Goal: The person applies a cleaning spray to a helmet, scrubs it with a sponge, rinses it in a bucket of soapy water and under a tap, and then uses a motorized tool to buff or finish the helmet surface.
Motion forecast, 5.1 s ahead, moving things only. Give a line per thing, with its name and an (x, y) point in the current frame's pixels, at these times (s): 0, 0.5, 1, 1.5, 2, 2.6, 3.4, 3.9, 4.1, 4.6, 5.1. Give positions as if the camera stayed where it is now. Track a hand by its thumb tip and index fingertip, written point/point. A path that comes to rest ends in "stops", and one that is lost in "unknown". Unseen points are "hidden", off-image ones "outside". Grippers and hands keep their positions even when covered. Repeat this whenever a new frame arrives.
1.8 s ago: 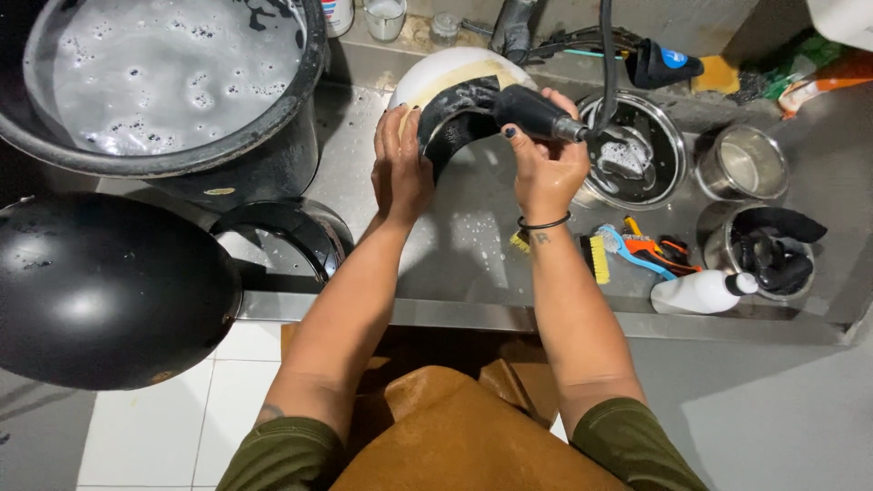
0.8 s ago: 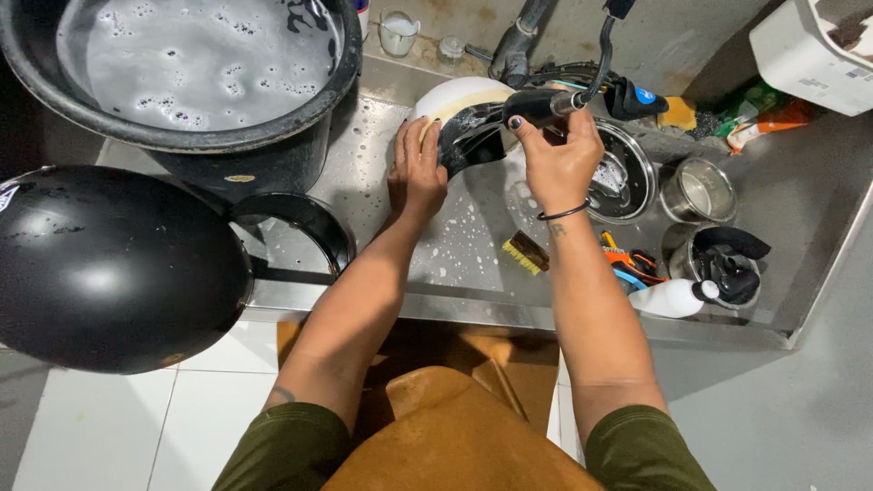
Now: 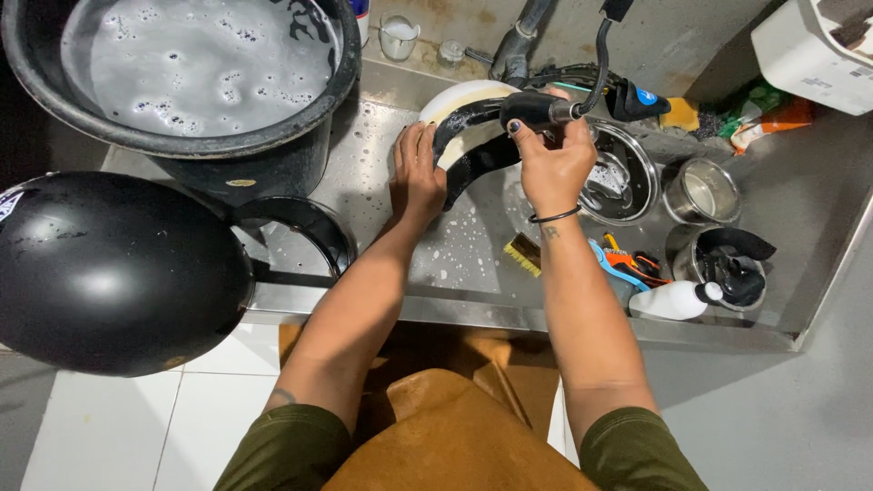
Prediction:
white foam helmet liner with black padding: (477, 136) (484, 138) (497, 140) (495, 133) stops
black spray nozzle on a hose: (535, 109) (548, 106) (527, 120) (525, 121) (520, 120) (517, 122) (513, 124) (515, 120) (512, 122) (493, 144) (503, 128)
left hand: (427, 169)/(433, 128) (431, 173)/(433, 129) (444, 167)/(429, 128) (449, 162)/(427, 130) (446, 159)/(424, 133) (445, 162)/(424, 133) (441, 161)/(421, 134) (445, 160)/(423, 131) (441, 159)/(419, 129) stops
right hand: (517, 122)/(546, 94) (523, 117)/(555, 89) (505, 124)/(542, 104) (507, 128)/(541, 110) (502, 125)/(538, 107) (500, 132)/(531, 109) (496, 131)/(529, 113) (498, 131)/(527, 105) (495, 131)/(525, 106) (479, 152)/(507, 128) (488, 139)/(513, 111)

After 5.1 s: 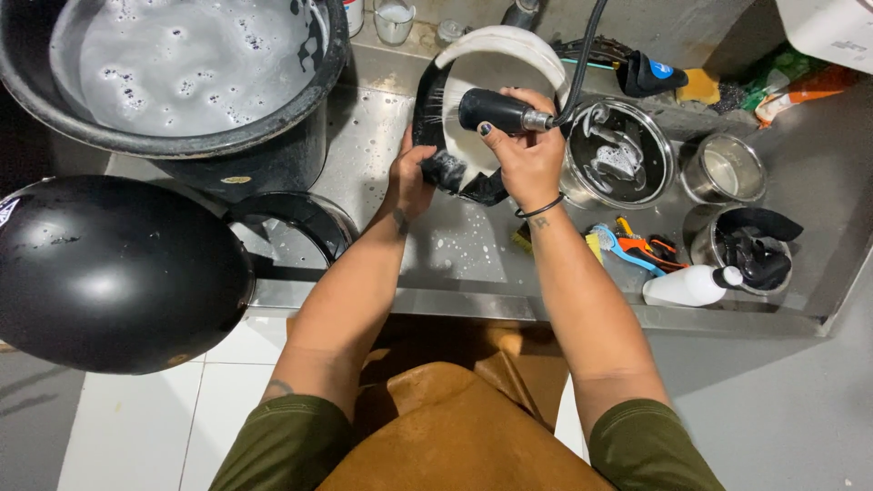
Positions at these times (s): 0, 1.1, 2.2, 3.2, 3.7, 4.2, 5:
white foam helmet liner with black padding: (490, 115) (479, 101) (480, 102) (482, 103) (485, 103) (494, 104) (509, 132)
black spray nozzle on a hose: (498, 112) (493, 125) (488, 127) (493, 131) (498, 130) (506, 124) (513, 110)
left hand: (435, 149)/(431, 111) (410, 148)/(425, 119) (415, 134)/(418, 117) (429, 156)/(420, 111) (443, 162)/(435, 116) (452, 171)/(441, 117) (445, 137)/(438, 123)
right hand: (482, 124)/(508, 93) (482, 139)/(498, 110) (480, 141)/(494, 109) (484, 149)/(497, 117) (489, 147)/(500, 116) (497, 138)/(511, 110) (504, 123)/(524, 93)

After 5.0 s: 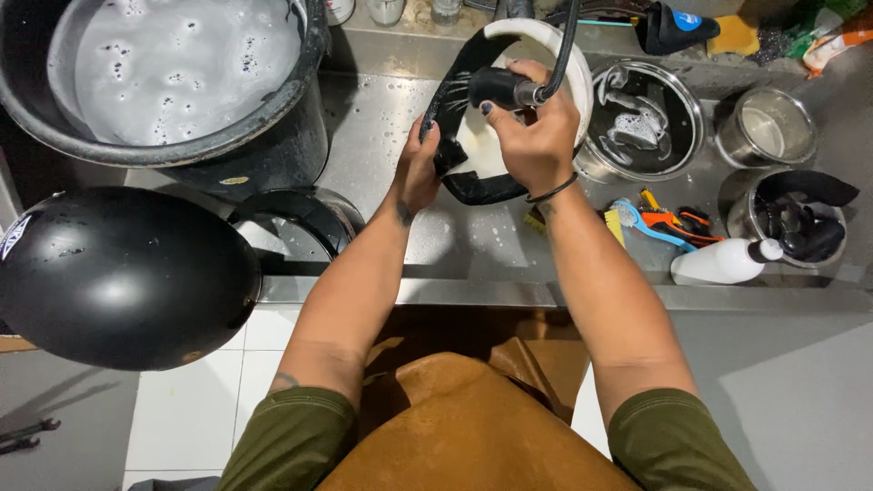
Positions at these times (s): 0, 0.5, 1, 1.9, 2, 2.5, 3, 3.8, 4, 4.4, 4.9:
white foam helmet liner with black padding: (507, 110) (507, 117) (505, 114) (496, 97) (496, 96) (491, 96) (494, 89) (479, 79) (479, 77) (481, 80) (486, 86)
black spray nozzle on a hose: (501, 89) (491, 109) (487, 109) (473, 108) (477, 107) (512, 66) (479, 97) (481, 107) (484, 106) (479, 104) (505, 64)
left hand: (437, 122)/(434, 106) (450, 152)/(443, 109) (456, 141)/(442, 107) (442, 133)/(418, 95) (443, 132)/(419, 92) (436, 131)/(413, 94) (441, 139)/(413, 97) (412, 115)/(442, 100) (419, 116)/(428, 94) (422, 121)/(442, 108) (422, 126)/(440, 117)
right hand: (492, 103)/(510, 68) (484, 126)/(492, 92) (479, 123)/(491, 90) (466, 120)/(478, 87) (469, 123)/(479, 90) (497, 85)/(523, 46) (469, 115)/(481, 75) (473, 125)/(482, 89) (474, 123)/(485, 84) (471, 120)/(483, 84) (489, 82)/(522, 44)

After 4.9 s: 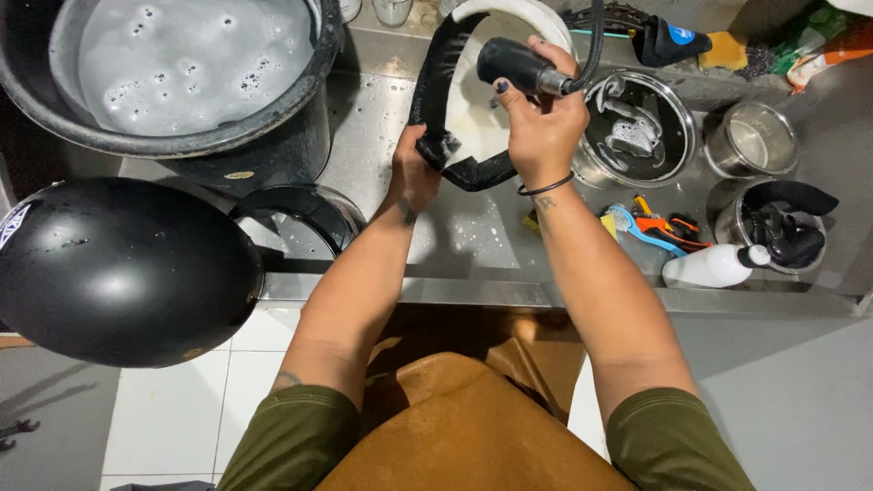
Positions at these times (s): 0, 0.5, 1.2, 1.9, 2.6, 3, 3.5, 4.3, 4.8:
white foam helmet liner with black padding: (491, 89) (506, 102) (504, 102) (468, 74) (475, 73) (476, 78) (466, 77) (457, 76) (450, 78)
black spray nozzle on a hose: (517, 67) (510, 63) (494, 90) (499, 104) (497, 100) (491, 91) (496, 111) (501, 90) (491, 85)
left hand: (427, 126)/(444, 118) (450, 158)/(456, 129) (449, 132)/(446, 111) (442, 137)/(412, 98) (455, 139)/(439, 111) (455, 139)/(442, 110) (428, 122)/(431, 113) (431, 125)/(422, 105) (437, 124)/(437, 102)
right hand: (500, 83)/(536, 48) (496, 77)/(526, 42) (481, 104)/(501, 66) (490, 115)/(509, 85) (485, 113)/(510, 78) (480, 105)/(507, 69) (490, 126)/(504, 94) (489, 102)/(516, 66) (480, 98)/(510, 62)

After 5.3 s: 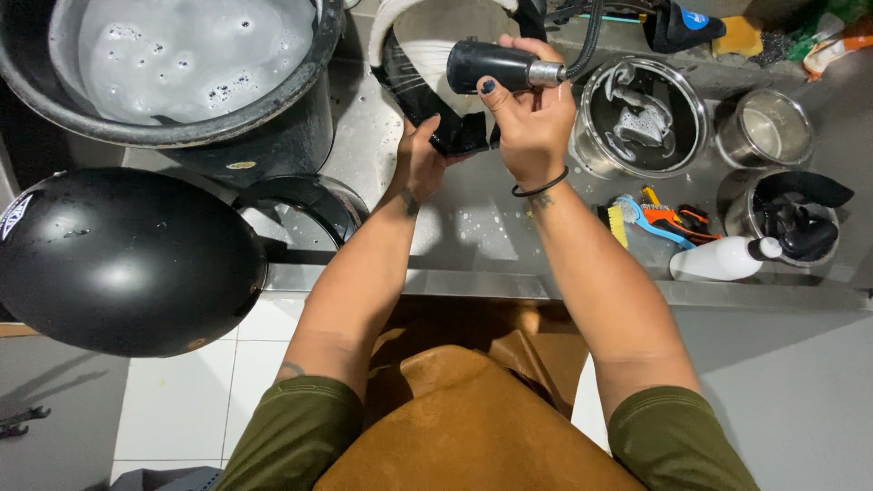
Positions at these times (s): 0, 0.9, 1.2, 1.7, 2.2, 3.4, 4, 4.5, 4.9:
black spray nozzle on a hose: (496, 68) (488, 66) (485, 68) (485, 74) (487, 77) (494, 85) (494, 81) (492, 72) (497, 88)
left hand: (442, 111)/(441, 89) (445, 112)/(448, 90) (447, 112)/(448, 93) (451, 111)/(458, 89) (451, 108)/(455, 86) (447, 130)/(439, 91) (448, 130)/(443, 89) (448, 131)/(443, 89) (447, 122)/(411, 85)
right hand: (485, 84)/(515, 46) (474, 79)/(505, 41) (473, 82)/(502, 43) (471, 88)/(500, 51) (473, 90)/(500, 53) (481, 98)/(508, 61) (480, 94)/(506, 57) (480, 85)/(507, 48) (486, 101)/(507, 64)

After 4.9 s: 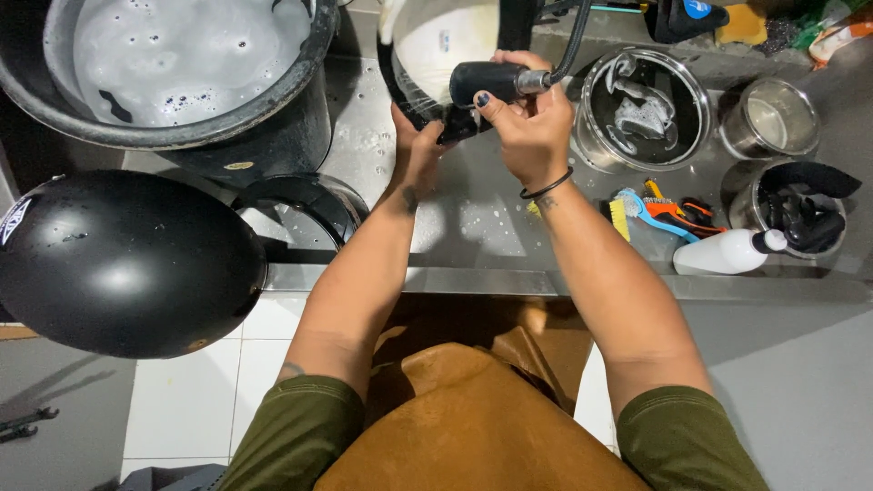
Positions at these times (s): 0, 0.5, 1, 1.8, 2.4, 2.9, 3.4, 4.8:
white foam helmet liner with black padding: (457, 55) (464, 57) (473, 65) (478, 71) (479, 73) (479, 74) (484, 72) (485, 71)
black spray nozzle on a hose: (492, 82) (498, 68) (501, 71) (487, 82) (515, 60) (490, 76) (481, 91) (487, 90)
left hand: (444, 117)/(408, 81) (419, 136)/(393, 81) (429, 121)/(403, 85) (435, 128)/(409, 87) (429, 136)/(405, 88) (433, 126)/(403, 93) (437, 129)/(406, 92) (452, 123)/(419, 82)
right hand: (482, 96)/(502, 58) (485, 81)/(512, 42) (484, 82)/(513, 44) (479, 90)/(497, 57) (499, 70)/(528, 35) (477, 87)/(500, 51) (475, 103)/(489, 71) (482, 102)/(496, 68)

